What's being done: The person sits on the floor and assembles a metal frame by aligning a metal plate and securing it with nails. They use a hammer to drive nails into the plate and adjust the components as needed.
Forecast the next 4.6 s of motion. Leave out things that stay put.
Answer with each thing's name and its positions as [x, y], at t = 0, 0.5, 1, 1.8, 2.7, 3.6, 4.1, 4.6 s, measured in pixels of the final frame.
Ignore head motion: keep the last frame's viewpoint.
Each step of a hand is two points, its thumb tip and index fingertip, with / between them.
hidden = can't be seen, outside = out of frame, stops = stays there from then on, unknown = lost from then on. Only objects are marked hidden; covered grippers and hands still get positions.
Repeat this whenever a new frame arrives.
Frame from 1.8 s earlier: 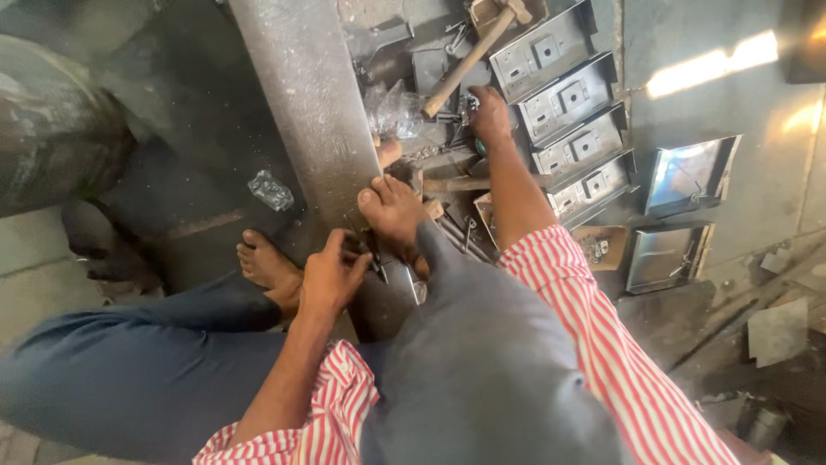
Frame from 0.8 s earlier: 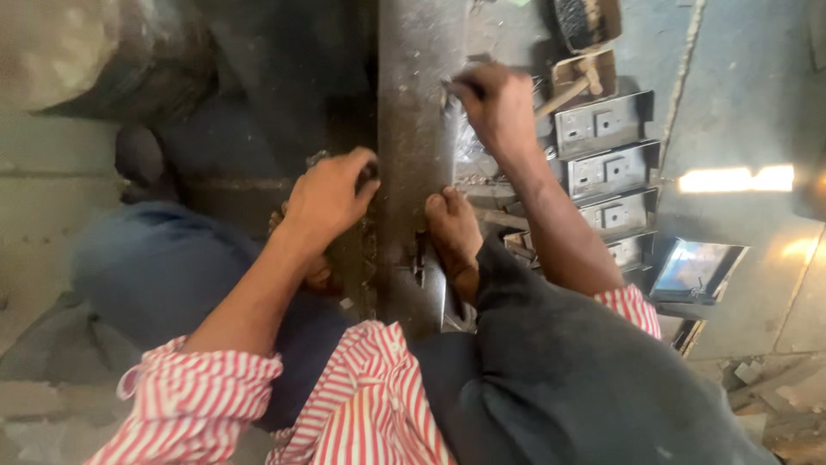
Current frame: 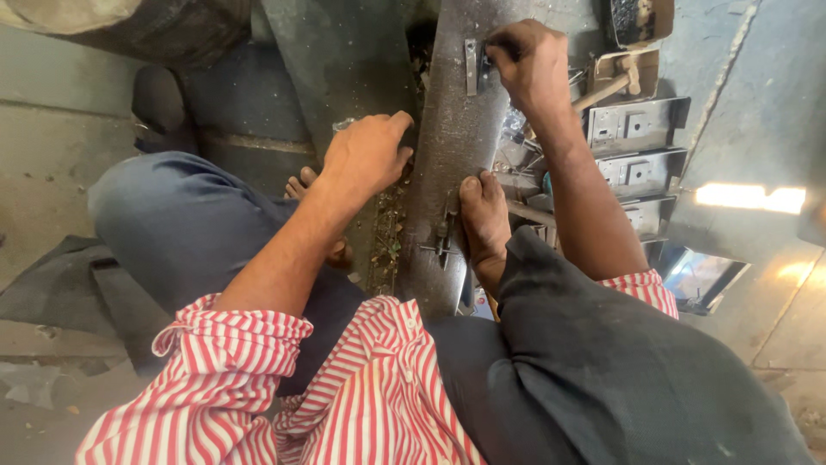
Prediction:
dark bluish metal strip: [487, 59] [472, 49] [460, 39] stops
left hand: [407, 153]/[401, 130] [380, 130]/[379, 127] [407, 123]/[410, 112] [399, 82]/[398, 64] [402, 91]/[402, 76] [398, 95]/[400, 77] [400, 96]/[401, 78] [427, 87]/[427, 64]
right hand: [490, 53]/[493, 45] [488, 70]/[505, 49] unknown

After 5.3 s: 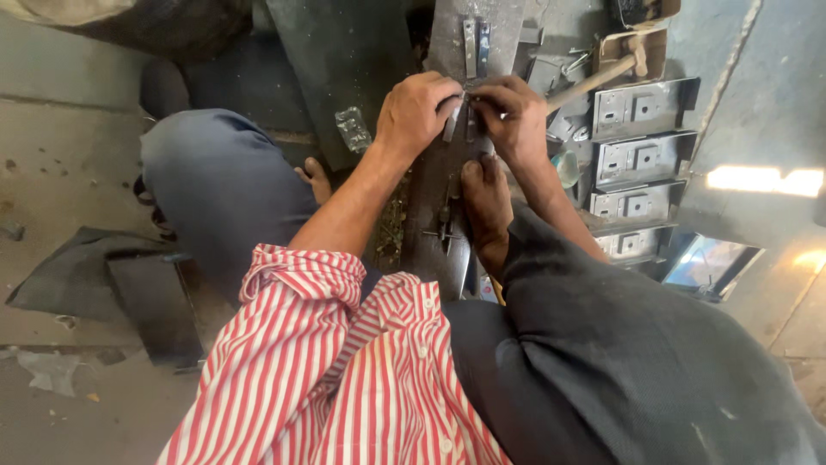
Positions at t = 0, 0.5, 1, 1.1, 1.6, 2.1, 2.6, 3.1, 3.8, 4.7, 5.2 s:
silver metal strip: [452, 123] [453, 111] [475, 90] stops
dark metal strip: [471, 123] [472, 117] [492, 93] stops
left hand: [457, 96]/[455, 88] [463, 91]/[462, 79] [456, 76]/[450, 58] [450, 81]/[445, 64] [423, 104]/[421, 92] [411, 114]/[410, 99] [398, 120]/[397, 106] [433, 117]/[432, 103] [546, 88]/[539, 92] [491, 50]/[491, 29] [468, 7]/outside
right hand: [476, 97]/[475, 85] [483, 98]/[488, 79] [610, 168]/[611, 171] [596, 196]/[599, 194] [494, 241]/[485, 256] [541, 172]/[552, 164] [507, 192]/[509, 189] [465, 270]/[467, 266] [552, 176]/[560, 165] [573, 246]/[583, 244] [602, 283]/[617, 283]

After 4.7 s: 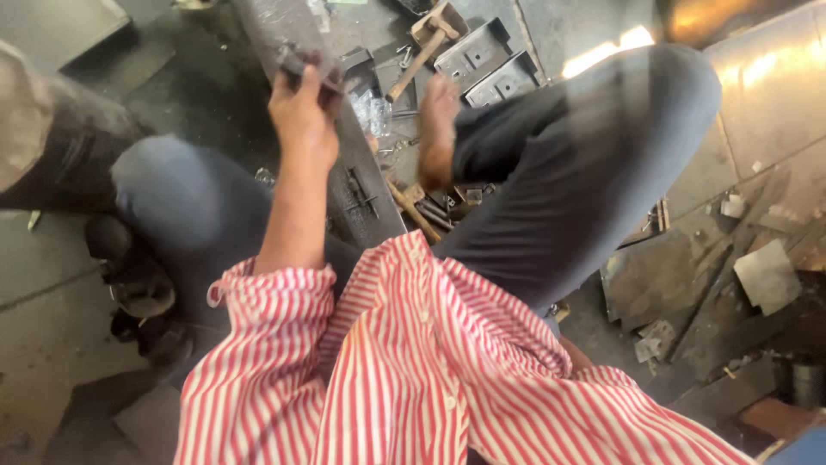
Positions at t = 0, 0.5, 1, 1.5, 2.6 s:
heavy wooden-handled hammer: hidden hidden [518, 105] [463, 137] [579, 112]
left hand: [310, 73]/[304, 59] [284, 53]/[277, 48] [315, 87]/[305, 80] [321, 88]/[313, 81] [335, 99]/[325, 96]
right hand: [502, 210]/[511, 205] [535, 227]/[551, 222] [502, 182]/[504, 175] [463, 199]/[467, 190] [493, 113]/[499, 126]

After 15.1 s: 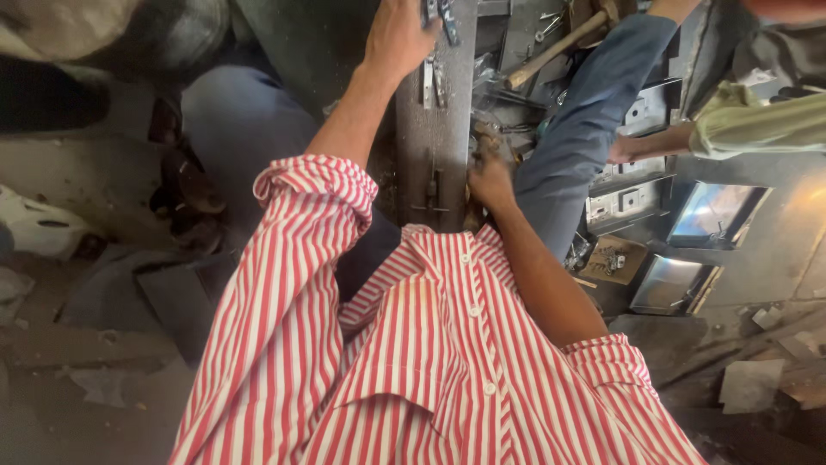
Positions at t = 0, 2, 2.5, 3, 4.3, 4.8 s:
silver metal strip: [431, 15] [454, 33] hidden hidden hidden hidden
dark bluish metal strip: [448, 23] outside outside stops
metal latch with cross nail: [432, 194] [432, 194] [432, 194] [432, 194] [457, 133] [494, 82]
right hand: [474, 164]/[477, 154] outside [476, 39]/[483, 33] [475, 112]/[482, 100] [472, 140]/[474, 129] [521, 107]/[532, 98]

